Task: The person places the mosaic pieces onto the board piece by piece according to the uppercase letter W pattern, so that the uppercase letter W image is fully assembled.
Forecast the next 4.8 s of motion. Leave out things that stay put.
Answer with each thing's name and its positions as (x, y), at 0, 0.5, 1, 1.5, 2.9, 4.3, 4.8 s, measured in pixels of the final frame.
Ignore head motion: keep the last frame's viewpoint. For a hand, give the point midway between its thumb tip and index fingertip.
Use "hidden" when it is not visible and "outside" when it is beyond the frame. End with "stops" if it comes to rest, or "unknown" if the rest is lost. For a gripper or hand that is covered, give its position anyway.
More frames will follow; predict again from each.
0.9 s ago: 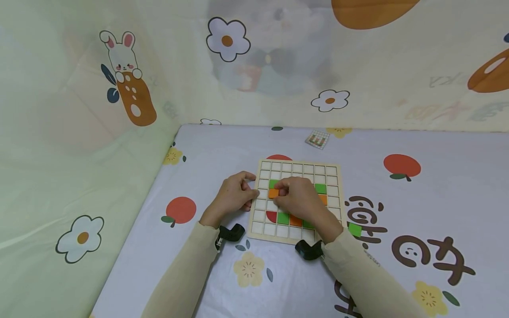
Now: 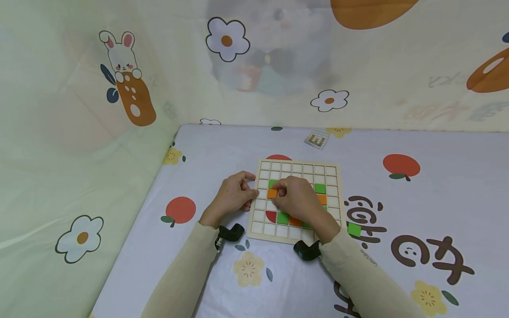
right hand: (281, 195) (281, 193) (284, 191) (314, 195) (358, 230) (358, 227) (359, 225)

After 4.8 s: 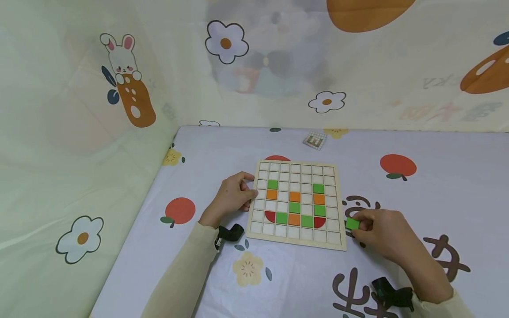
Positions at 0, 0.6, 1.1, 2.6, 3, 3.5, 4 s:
green square mosaic tile: (352, 224) (318, 209) (288, 203) (271, 203) stops
right hand: (357, 224) (325, 210) (296, 204) (280, 204) stops

